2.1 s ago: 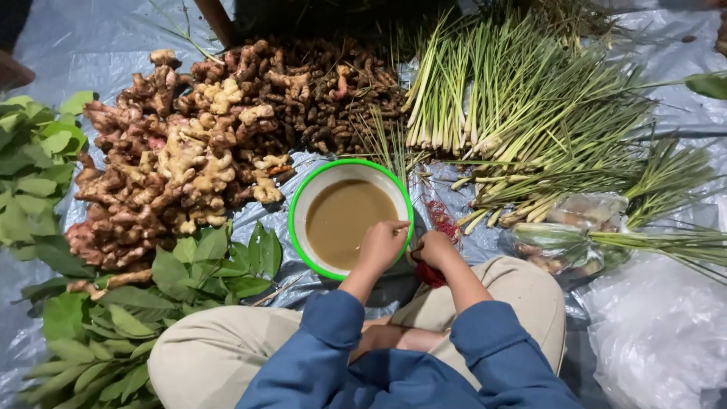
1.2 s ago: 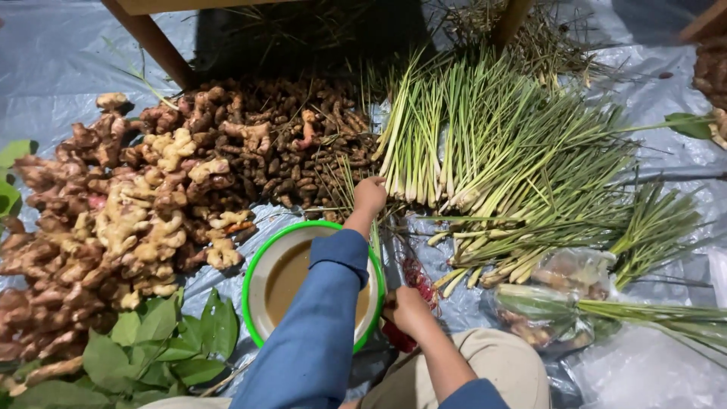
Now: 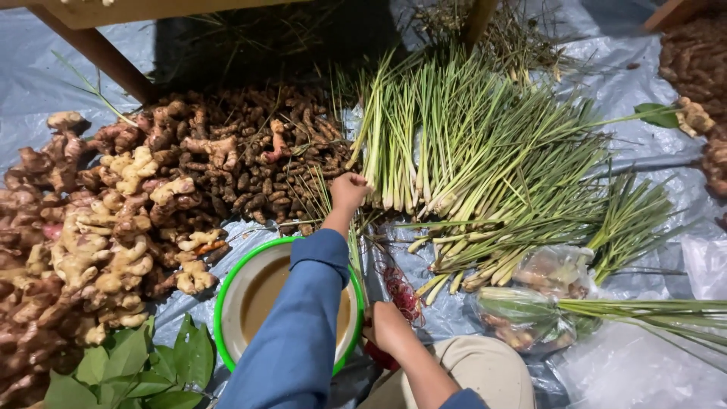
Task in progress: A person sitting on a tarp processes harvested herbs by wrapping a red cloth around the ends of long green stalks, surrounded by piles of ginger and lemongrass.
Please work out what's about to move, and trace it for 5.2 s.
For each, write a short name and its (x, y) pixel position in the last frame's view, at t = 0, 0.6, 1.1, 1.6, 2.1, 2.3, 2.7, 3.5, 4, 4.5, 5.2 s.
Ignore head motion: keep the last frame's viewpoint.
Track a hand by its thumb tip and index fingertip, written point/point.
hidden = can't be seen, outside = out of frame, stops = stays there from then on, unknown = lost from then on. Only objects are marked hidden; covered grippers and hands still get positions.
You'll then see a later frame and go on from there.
lemongrass stalk: (375, 131) (372, 155) (327, 215) (206, 290) (228, 283) (240, 286) (247, 282) (240, 281) (244, 281) (248, 284) (263, 298)
dark red cloth: (381, 353) (372, 352) (371, 338) (345, 340) (321, 335) hidden hidden hidden hidden hidden (313, 382)
left hand: (369, 190)/(364, 186) (381, 233)/(380, 221) (324, 360)/(330, 328) (268, 396)/(259, 376) (283, 382)/(275, 351) (289, 394)/(282, 361) (294, 390)/(287, 358) (291, 383)/(284, 351) (292, 383)/(285, 351) (292, 386)/(285, 353) (302, 403)/(294, 354)
right hand: (367, 332)/(368, 327) (360, 329)/(361, 325) (354, 317)/(358, 314) (336, 318)/(339, 311) (305, 311)/(310, 306) (312, 326)/(318, 328) (310, 354)/(322, 336) (300, 329)/(306, 320) (295, 320)/(313, 329) (293, 335)/(306, 331) (302, 374)/(302, 356)

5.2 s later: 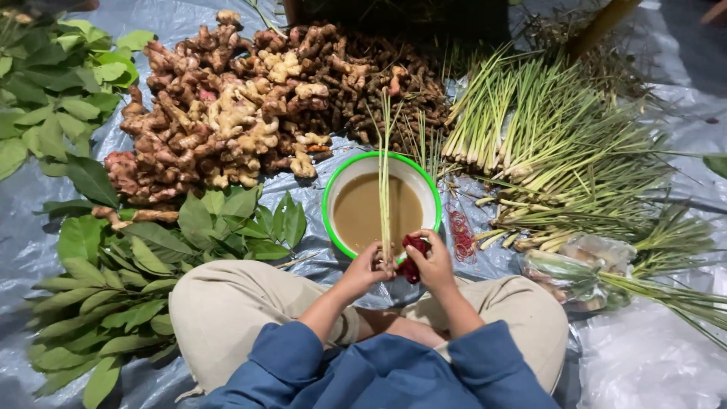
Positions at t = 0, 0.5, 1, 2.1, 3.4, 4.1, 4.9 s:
lemongrass stalk: (384, 190) (397, 191) (407, 196) (423, 197) (422, 198) (423, 207) (413, 196)
dark red cloth: (412, 257) (406, 261) (402, 262) (412, 256) (412, 261) (417, 259) (399, 272)
left hand: (392, 277)/(392, 241) (395, 280)/(392, 247) (394, 272)/(396, 254) (397, 284)/(400, 255) (395, 283)/(399, 251) (395, 291)/(403, 258) (393, 280)/(392, 246)
right hand: (406, 249)/(409, 236) (395, 257)/(397, 248) (392, 262)/(395, 251) (407, 242)/(407, 240) (404, 247)/(406, 244) (412, 241)/(414, 238) (389, 266)/(391, 263)

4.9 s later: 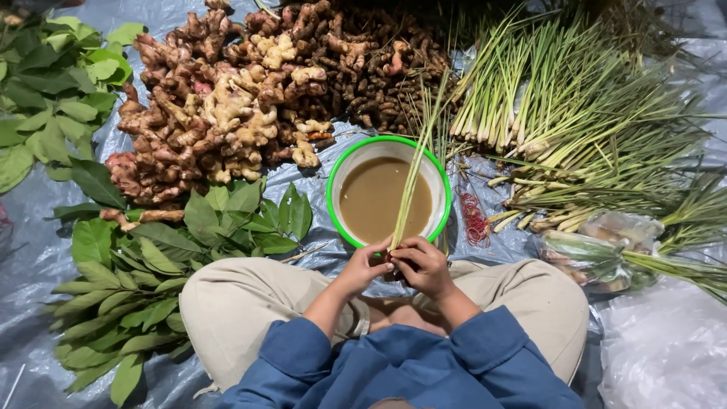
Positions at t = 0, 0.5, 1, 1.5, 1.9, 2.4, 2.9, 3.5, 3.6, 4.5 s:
lemongrass stalk: (412, 182) (432, 202) (426, 190) (411, 181) (425, 190) (435, 204) (426, 195) (414, 183) (417, 183) (437, 206)
dark red cloth: (401, 262) (424, 243) (414, 252) (400, 262) (411, 251) (427, 244) (415, 253) (401, 263) (401, 263) (428, 247)
left hand: (396, 269)/(394, 235) (402, 285)/(408, 252) (401, 282)/(403, 248) (397, 272)/(395, 237) (402, 281)/(404, 247) (404, 286)/(411, 253) (401, 280)/(404, 249) (398, 272)/(396, 237) (399, 272)/(397, 238) (404, 288)/(413, 254)
right hand: (390, 257)/(392, 254) (418, 225)/(420, 223) (405, 236)/(407, 234) (389, 257)/(391, 255) (404, 243)/(405, 241) (422, 226)/(424, 225) (407, 237)/(409, 236) (391, 258)/(392, 255) (392, 257)/(393, 254) (423, 228)/(426, 226)

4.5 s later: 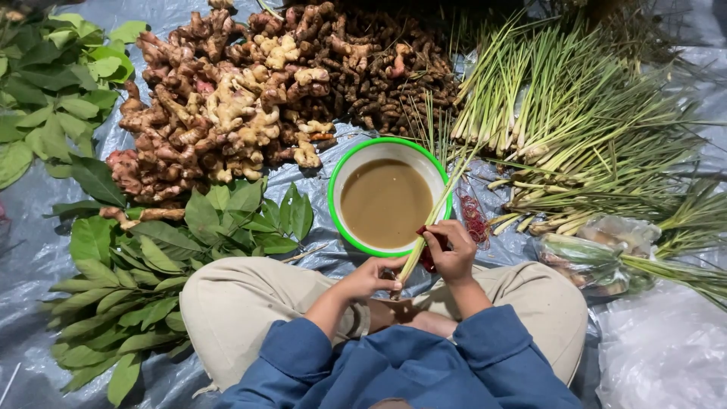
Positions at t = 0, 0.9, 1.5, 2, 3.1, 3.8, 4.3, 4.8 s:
lemongrass stalk: (437, 208) (412, 207) (407, 207) (416, 214) (405, 217) (409, 219) (403, 211) (407, 213)
dark red cloth: (428, 248) (411, 251) (403, 263) (413, 258) (404, 264) (414, 254) (420, 254) (407, 253)
left hand: (403, 289)/(412, 255) (400, 278)/(398, 251) (400, 284)/(400, 237) (398, 294)/(406, 249) (397, 279)/(398, 238) (401, 285)/(404, 245) (402, 278)/(396, 236) (403, 262)/(395, 237)
right hand: (423, 229)/(427, 227) (405, 247)/(405, 246) (395, 258)/(396, 253) (403, 245)/(407, 241) (394, 258)/(396, 255) (409, 239)/(412, 236) (417, 237)/(421, 234) (396, 252)/(410, 242)

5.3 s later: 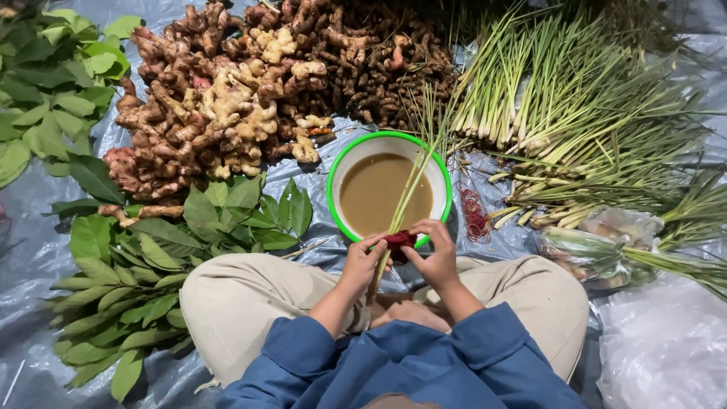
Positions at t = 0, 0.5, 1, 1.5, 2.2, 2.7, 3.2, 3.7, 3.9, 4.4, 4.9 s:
lemongrass stalk: (402, 208) (410, 208) (392, 201) (393, 203) (420, 210) (428, 211) (423, 214) (425, 218) (424, 218) (427, 218) (419, 214)
dark red cloth: (399, 243) (404, 254) (400, 249) (411, 248) (406, 243) (410, 251) (409, 252) (413, 252) (414, 252) (419, 248) (410, 247)
left hand: (386, 241)/(388, 230) (400, 253)/(394, 230) (387, 250)/(385, 234) (391, 249)/(389, 245) (397, 254)/(397, 237) (403, 264)/(400, 263) (402, 265)/(397, 265) (408, 270)/(401, 271) (409, 270)/(402, 271) (408, 272)/(404, 275) (401, 257)/(405, 267)
right hand: (400, 245)/(410, 234) (407, 242)/(411, 235) (397, 253)/(408, 242) (404, 250)/(417, 243) (401, 249)/(416, 227) (407, 244)/(412, 238) (403, 244)/(405, 243) (410, 238)/(412, 244) (414, 236)/(416, 242) (416, 232)/(422, 223) (402, 238)/(413, 237)

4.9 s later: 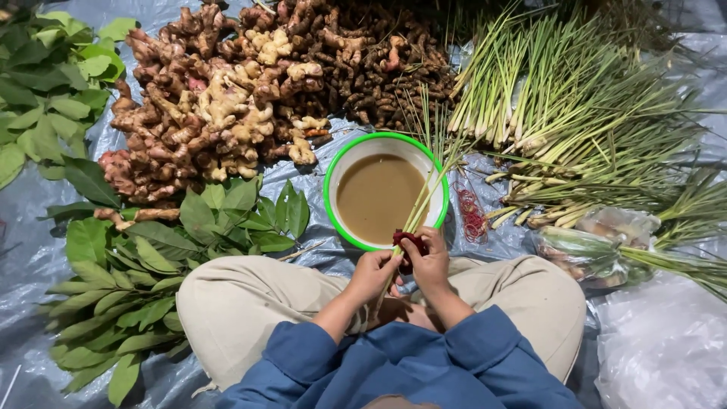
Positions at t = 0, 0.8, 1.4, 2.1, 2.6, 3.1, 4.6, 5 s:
lemongrass stalk: (417, 214) (415, 214) (426, 224) (419, 217) (419, 218) (430, 231) (424, 223) (434, 235)
dark red cloth: (408, 247) (403, 250) (421, 243) (407, 249) (405, 249) (428, 239) (416, 246) (441, 231)
left hand: (399, 256)/(403, 267) (398, 260)/(403, 266) (407, 268)/(410, 276) (398, 261)/(401, 272) (400, 262)/(405, 269) (410, 274)/(410, 285) (404, 267)/(406, 280) (411, 276)/(410, 288)
right hand: (399, 238)/(411, 236) (397, 246)/(396, 244) (418, 229)/(418, 224) (404, 239)/(404, 233) (402, 242)/(402, 236) (427, 222)/(433, 214) (411, 231)/(416, 224) (447, 211)/(454, 205)

